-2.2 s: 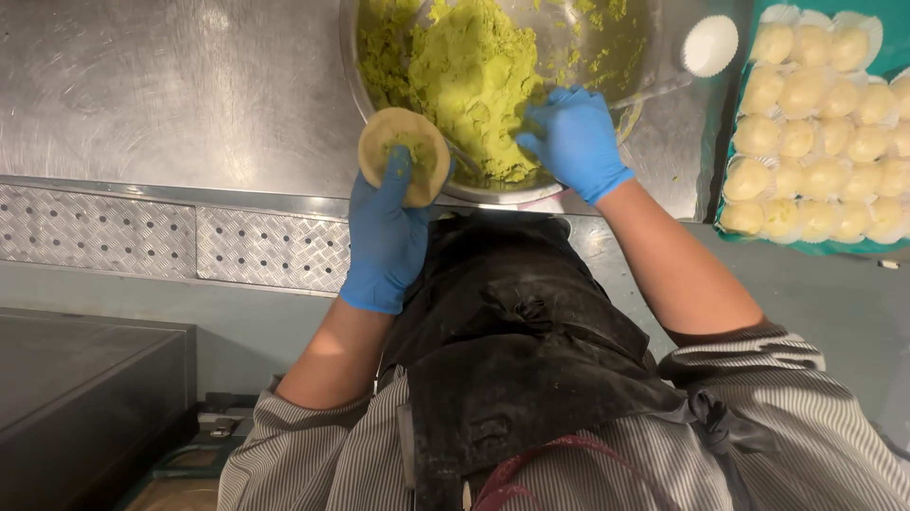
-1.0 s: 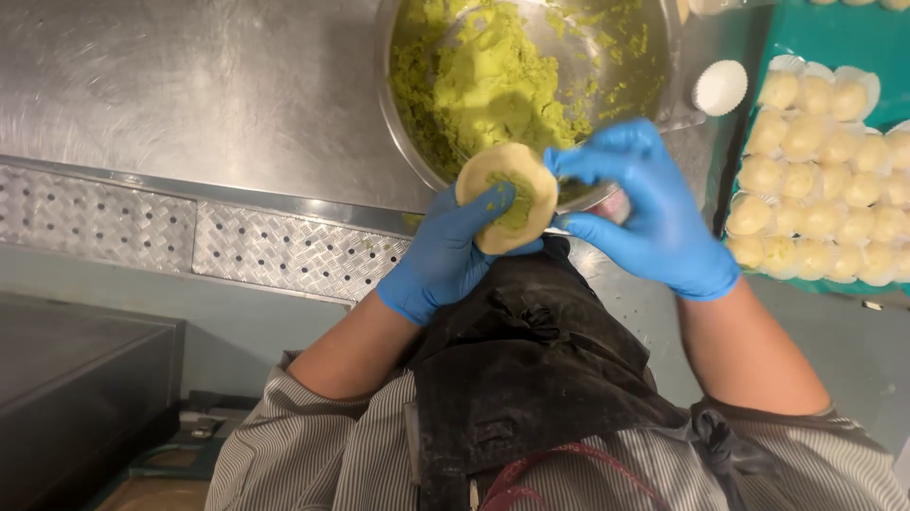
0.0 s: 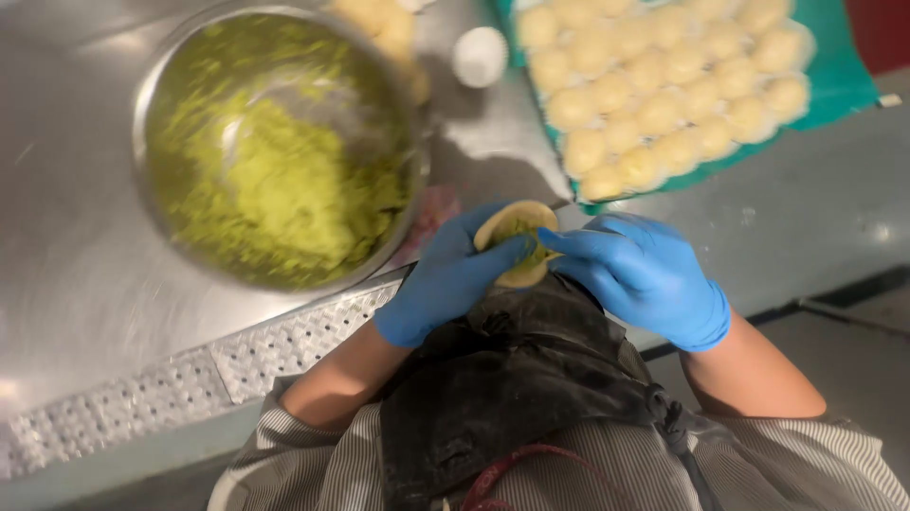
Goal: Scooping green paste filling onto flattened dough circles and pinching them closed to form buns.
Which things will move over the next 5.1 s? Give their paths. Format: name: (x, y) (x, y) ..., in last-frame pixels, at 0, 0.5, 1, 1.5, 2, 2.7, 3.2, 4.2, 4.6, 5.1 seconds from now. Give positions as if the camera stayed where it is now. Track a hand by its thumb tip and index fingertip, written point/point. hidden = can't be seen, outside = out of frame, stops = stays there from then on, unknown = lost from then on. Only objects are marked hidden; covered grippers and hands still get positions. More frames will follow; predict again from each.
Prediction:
filled dough bun: (518, 243) (568, 241) (565, 263) (563, 229) (572, 216) (570, 207) (591, 222) (578, 237) (587, 233) (565, 286)
left hand: (533, 241)/(534, 208) (581, 237)/(591, 211) (567, 249)/(594, 223) (566, 211)/(591, 180) (588, 187)/(595, 155) (583, 192)/(585, 148) (586, 212)/(605, 175) (571, 235)/(600, 195) (571, 227)/(601, 172) (529, 183)/(613, 169)
right hand: (560, 251)/(556, 226) (603, 229)/(604, 197) (589, 239)/(583, 213) (595, 237)/(611, 229) (613, 202)/(615, 191) (605, 213)/(616, 208) (616, 229)/(626, 206) (596, 263)/(599, 257) (615, 236)/(618, 216) (578, 313)/(602, 282)

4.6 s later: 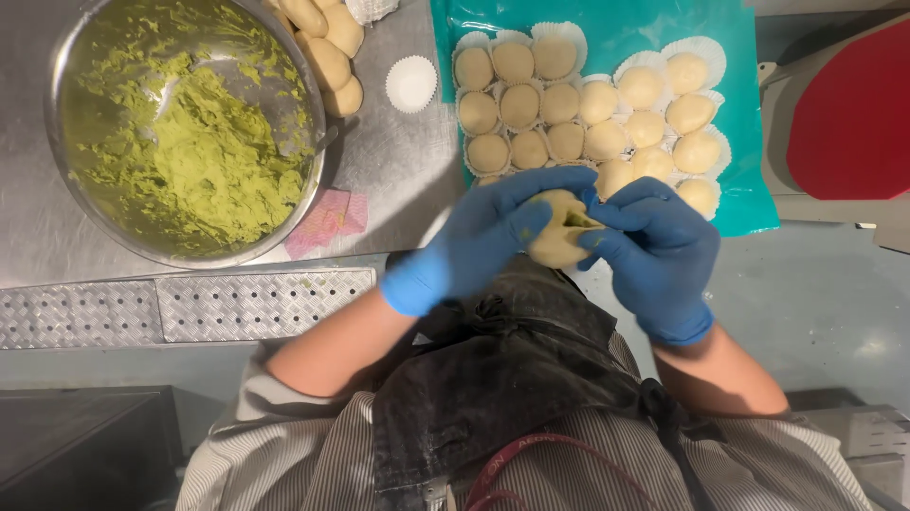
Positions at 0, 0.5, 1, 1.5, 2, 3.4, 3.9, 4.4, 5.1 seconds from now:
filled dough bun: (560, 230) (513, 277) (507, 247) (523, 239) (514, 240) (584, 190) (669, 221) (669, 226) (611, 199)
white paper cup liner: (411, 84) (411, 84) (411, 84) (411, 84) (411, 84) (411, 84) (420, 85) (426, 83) (550, 194)
small stack of white paper liners: (411, 87) (411, 87) (411, 87) (411, 87) (411, 87) (411, 87) (423, 90) (454, 108) (426, 115)
left hand: (546, 217)/(585, 173) (515, 169)/(597, 175) (475, 182)/(572, 131) (555, 242)/(580, 141) (507, 196)/(563, 138) (491, 126)/(513, 114) (439, 106)/(430, 103) (431, 72)/(413, 97) (530, 197)/(521, 152)
right hand: (585, 240)/(592, 222) (535, 307)/(564, 282) (587, 222)/(584, 220) (604, 225)/(588, 227) (578, 212)/(574, 213) (674, 169)/(606, 170) (716, 188)/(677, 190) (709, 203)/(654, 197) (581, 191)/(570, 193)

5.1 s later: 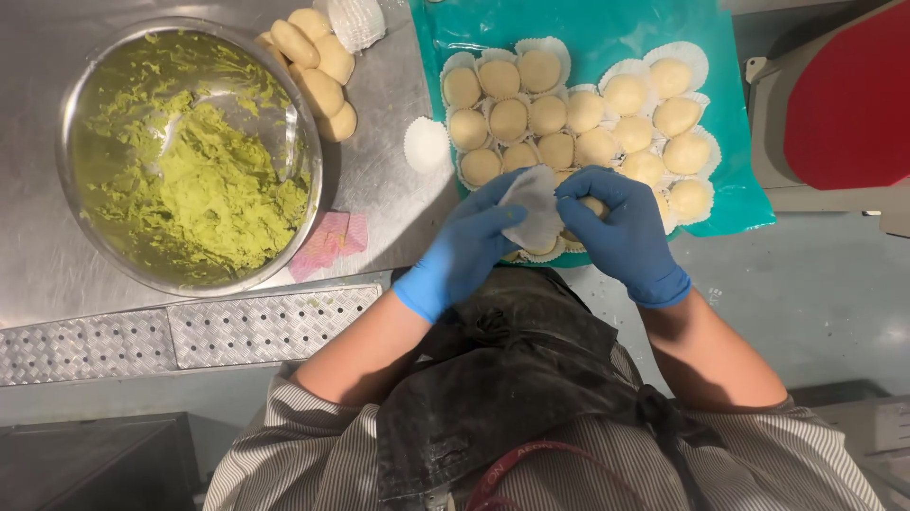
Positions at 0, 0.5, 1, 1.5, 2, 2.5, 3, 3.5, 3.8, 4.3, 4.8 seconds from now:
filled dough bun: (584, 214) (569, 206) (555, 214) (545, 123) (562, 62) (569, 48) stops
filled dough bun: (294, 43) (294, 43) (294, 43) (294, 43) (294, 43) (294, 43) (294, 43) (346, 11) (353, 10) (287, 44) (228, 216)
white paper cup liner: (533, 209) (525, 199) (536, 230) (542, 129) (557, 54) (572, 40) stops
left hand: (519, 209)/(510, 165) (527, 213)/(538, 159) (539, 184)/(558, 175) (519, 100)/(540, 115) (539, 93)/(541, 79) (424, 216)/(431, 203) (358, 270)/(367, 264) (332, 280)/(337, 259) (338, 272)/(345, 252) (328, 254)/(306, 214) (338, 212)/(335, 174)
right hand: (569, 200)/(559, 203) (580, 193)/(569, 162) (557, 203)/(560, 160) (566, 101)/(560, 83) (575, 56)/(570, 43) (429, 122)/(437, 111) (423, 80)/(431, 72) outside (393, 14)/outside (396, 13)/outside (354, 216)/(340, 164)

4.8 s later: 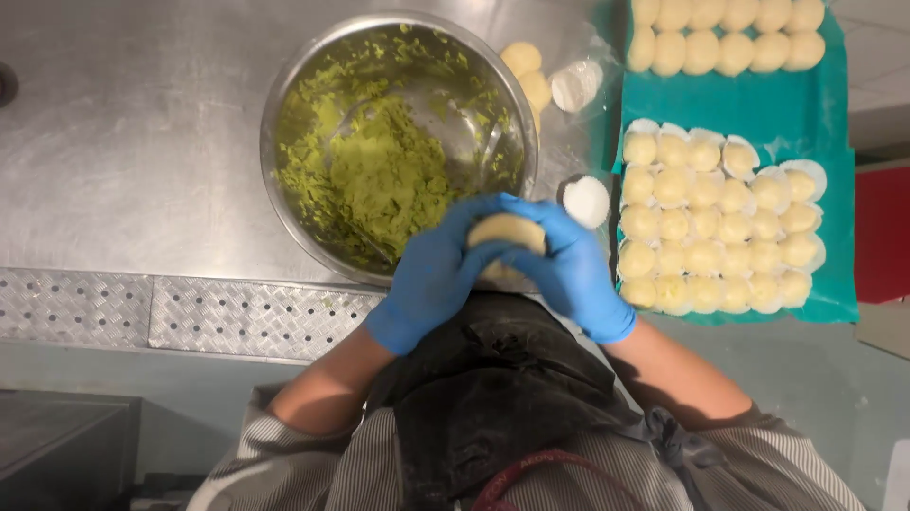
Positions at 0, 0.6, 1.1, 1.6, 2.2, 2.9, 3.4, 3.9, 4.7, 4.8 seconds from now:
filled dough bun: (506, 241) (518, 256) (425, 281) (301, 257) (308, 270) (304, 269) (349, 233) (383, 214) (345, 209) (349, 209)
metal spoon: (488, 153) (488, 153) (488, 153) (472, 156) (461, 173) (477, 174) (474, 195) (479, 199) (473, 184) (466, 187)
left hand: (495, 245)/(496, 207) (498, 246)/(496, 221) (406, 299)/(440, 225) (281, 263)/(313, 238) (271, 271)/(326, 242) (329, 273)/(324, 251) (395, 207)/(434, 191) (430, 197)/(442, 172) (416, 202)/(411, 151) (419, 204)/(413, 157)
right hand: (504, 252)/(509, 200) (541, 221)/(543, 207) (466, 260)/(470, 254) (491, 153)/(495, 151) (482, 166)/(488, 169) (482, 172)/(504, 172) (503, 183)/(504, 186) (507, 198)/(504, 194) (496, 196)/(482, 214) (480, 193)/(467, 212)

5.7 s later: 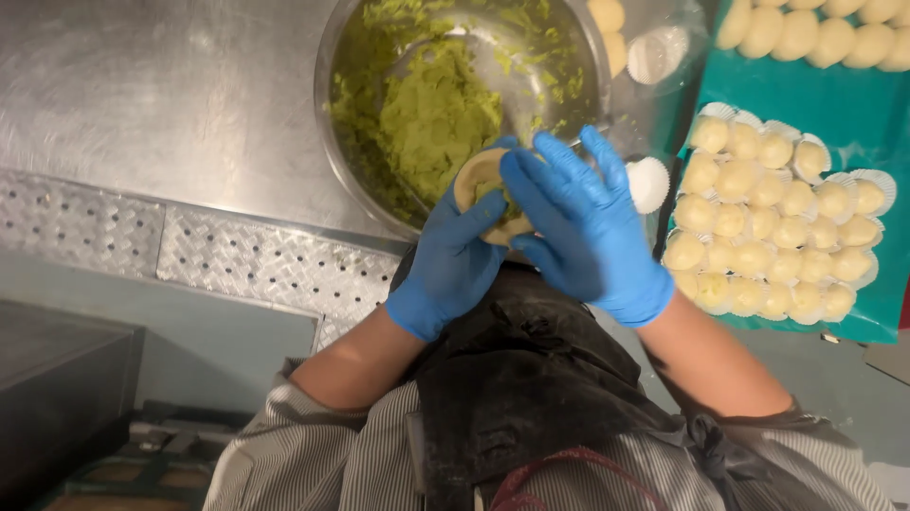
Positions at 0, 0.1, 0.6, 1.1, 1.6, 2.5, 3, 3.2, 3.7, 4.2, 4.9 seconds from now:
filled dough bun: (495, 194) (494, 198) (513, 221) (536, 241) (553, 251) (561, 260) (564, 250) (561, 249) (572, 265) (567, 243) (575, 263)
left hand: (497, 199)/(510, 147) (499, 204)/(513, 150) (506, 219)/(530, 179) (541, 254)/(575, 208) (559, 272)/(585, 254) (560, 210)/(590, 213) (574, 246)/(599, 210) (567, 228)/(582, 185) (565, 266)/(591, 226) (564, 240)/(601, 217) (574, 260)/(598, 246)
right hand: (518, 242)/(510, 167) (508, 236)/(506, 170) (569, 228)/(557, 196) (585, 240)/(591, 207) (592, 245)/(589, 202) (594, 254)/(601, 241) (587, 258)/(587, 230) (595, 250)/(599, 242) (584, 278)/(601, 237) (587, 258)/(601, 245) (577, 267)/(600, 239)

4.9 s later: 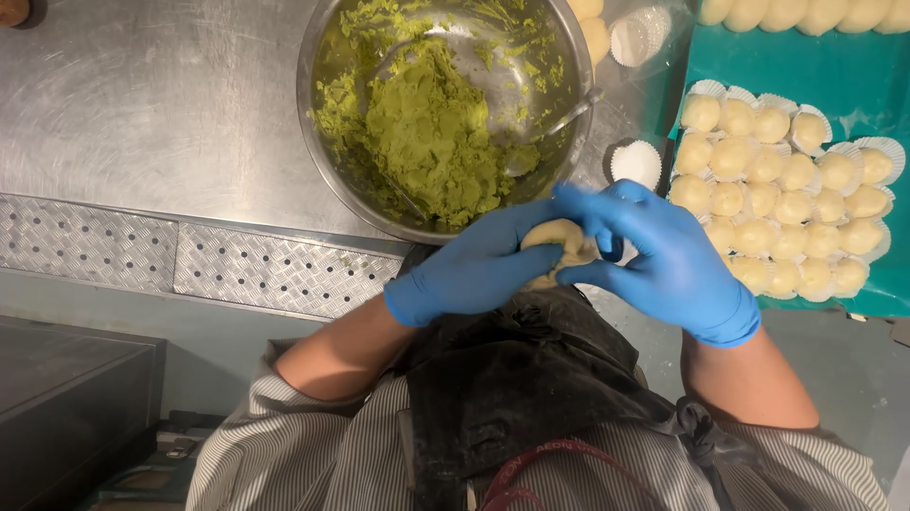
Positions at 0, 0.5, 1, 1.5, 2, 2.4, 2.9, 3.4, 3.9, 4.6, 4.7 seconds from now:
filled dough bun: (556, 253) (542, 253) (544, 253) (553, 266) (549, 242) (538, 247) (684, 236) (505, 249) (574, 244) (556, 235) (576, 234)
left hand: (554, 250)/(578, 234) (529, 248)/(569, 212) (540, 231)/(585, 183) (521, 172)/(601, 172) (471, 173)/(576, 149) (485, 158)/(553, 155) (368, 210)/(321, 194) (476, 243)/(537, 164) (580, 248)/(597, 157) (509, 163)/(601, 168) (507, 167)/(615, 169)
right hand: (559, 256)/(578, 227) (546, 266)/(572, 242) (548, 268)/(570, 251) (567, 253)/(573, 243) (567, 222)/(576, 240) (553, 243)/(558, 236) (688, 186)/(697, 200) (541, 244)/(536, 237) (602, 214)/(594, 227) (573, 249)/(582, 195) (532, 304)/(541, 231)

